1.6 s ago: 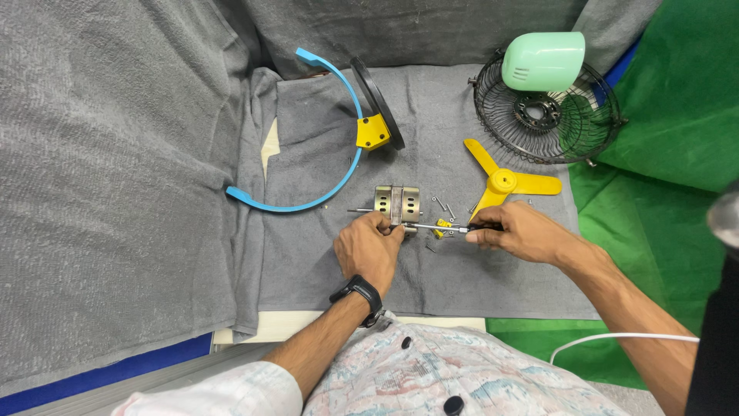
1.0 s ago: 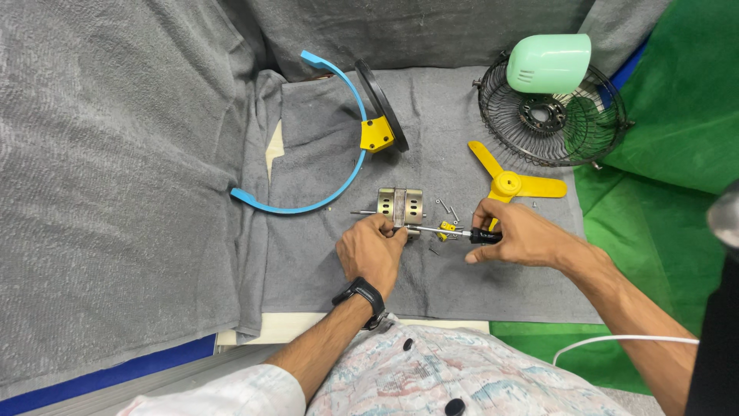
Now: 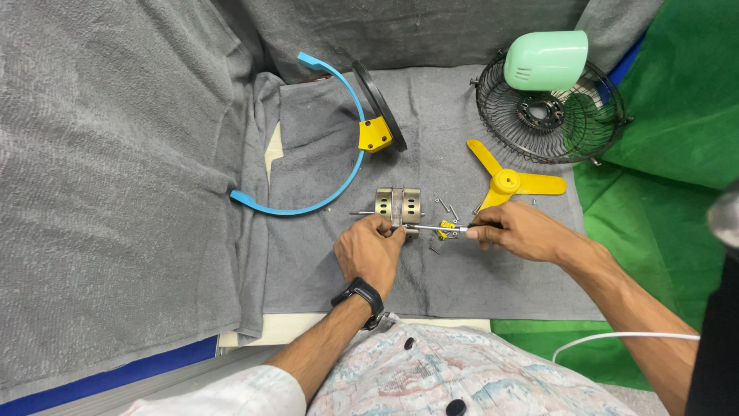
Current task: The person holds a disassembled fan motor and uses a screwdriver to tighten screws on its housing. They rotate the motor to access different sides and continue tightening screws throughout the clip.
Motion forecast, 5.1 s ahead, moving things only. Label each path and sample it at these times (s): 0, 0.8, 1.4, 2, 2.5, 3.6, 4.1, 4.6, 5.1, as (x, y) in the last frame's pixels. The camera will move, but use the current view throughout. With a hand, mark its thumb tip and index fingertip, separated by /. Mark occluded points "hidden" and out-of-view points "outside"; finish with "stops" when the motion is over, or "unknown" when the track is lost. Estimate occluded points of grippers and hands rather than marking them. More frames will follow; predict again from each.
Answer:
right hand: (467, 237)/(473, 232) (466, 235)/(474, 232) (464, 248)/(474, 225) (461, 234)/(475, 246) (460, 251)/(470, 229) (463, 236)/(469, 234) (462, 238)/(470, 229) (462, 248)/(471, 227) (460, 244)/(467, 233)

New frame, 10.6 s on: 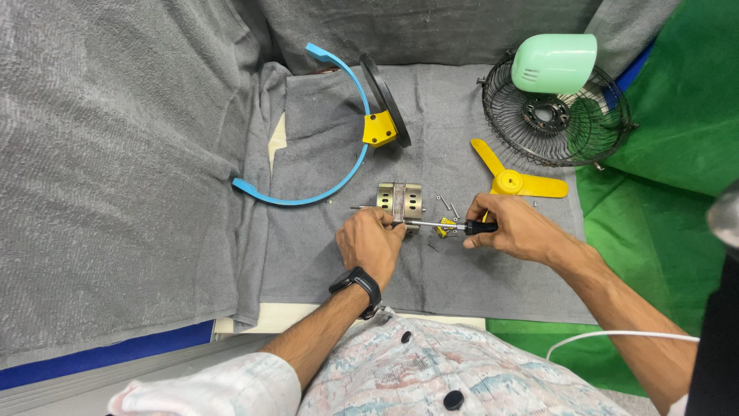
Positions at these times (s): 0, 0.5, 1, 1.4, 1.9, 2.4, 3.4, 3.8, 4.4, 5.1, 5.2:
black-handled screwdriver: (461, 226) (459, 223) (458, 220) (459, 224) (461, 228) (456, 220) (504, 194) (457, 184) (469, 207) (460, 207) (463, 210)
metal fan motor: (400, 203) (397, 201) (397, 202) (398, 202) (398, 204) (395, 203) (401, 204) (402, 203) (424, 215) (415, 206) (420, 208)
left hand: (403, 228)/(391, 224) (400, 225)/(390, 224) (400, 226)/(389, 222) (401, 227)/(390, 220) (401, 225)/(391, 218) (400, 223)/(389, 221) (369, 192)/(361, 202) (382, 181)/(375, 191) (418, 212)/(406, 193) (399, 219)/(391, 196) (404, 224)/(393, 200)
right hand: (464, 248)/(473, 223) (462, 235)/(465, 224) (463, 239)/(463, 216) (464, 243)/(461, 215) (459, 245)/(459, 231) (460, 233)/(457, 219) (472, 203)/(483, 216) (434, 182)/(435, 196) (446, 205)/(448, 216) (432, 220)/(439, 195) (434, 225)/(442, 196)

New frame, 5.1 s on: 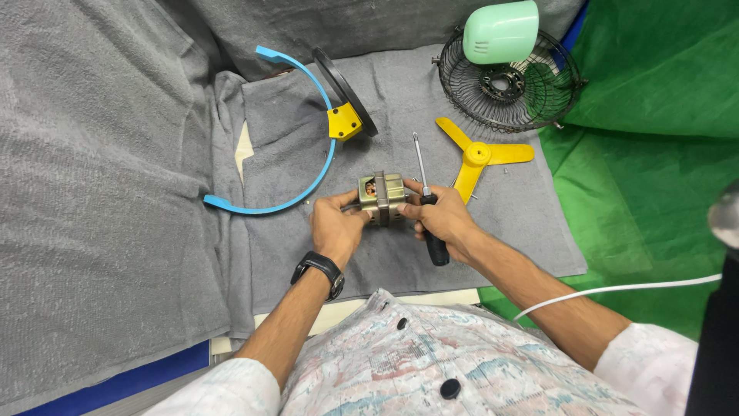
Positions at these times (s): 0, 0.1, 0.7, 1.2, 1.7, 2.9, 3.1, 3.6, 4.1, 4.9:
black-handled screwdriver: (426, 192) (429, 194) (457, 181) (432, 184) (447, 177) (431, 178) (431, 180) (431, 200) (421, 201) (417, 202)
left hand: (368, 214)/(357, 192) (374, 218)/(360, 195) (371, 215)/(357, 196) (367, 214)/(350, 197) (392, 201)/(391, 200) (364, 223)/(363, 219) (367, 222)/(366, 220) (372, 218)/(371, 218) stops
right hand: (400, 210)/(405, 183) (403, 214)/(407, 184) (440, 198)/(440, 194) (429, 197)/(430, 196) (426, 196)/(430, 196) (424, 191)/(431, 193) (426, 193)/(430, 195) (413, 217)/(415, 215) (405, 217)/(405, 215) (398, 213)/(405, 218)

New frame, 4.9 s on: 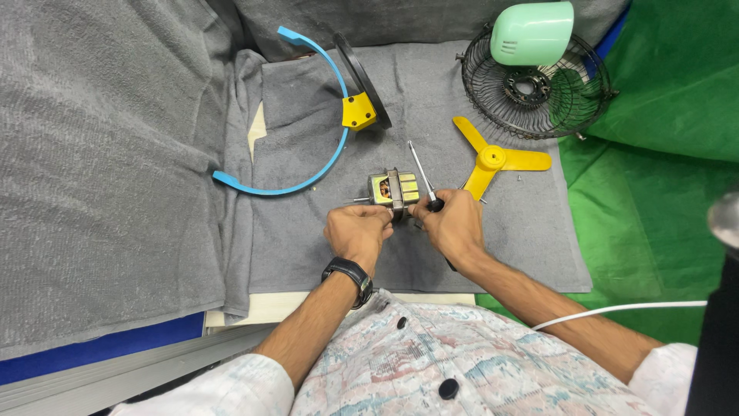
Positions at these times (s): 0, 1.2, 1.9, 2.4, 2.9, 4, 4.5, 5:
black-handled screwdriver: (433, 198) (431, 197) (429, 197) (450, 211) (463, 207) stops
right hand: (412, 207)/(420, 213) (409, 211)/(413, 217) (409, 213)/(411, 216) (445, 232)/(447, 219) (473, 220)/(461, 201) (471, 222)/(457, 202) (474, 226)/(468, 208) (472, 223)/(469, 205)

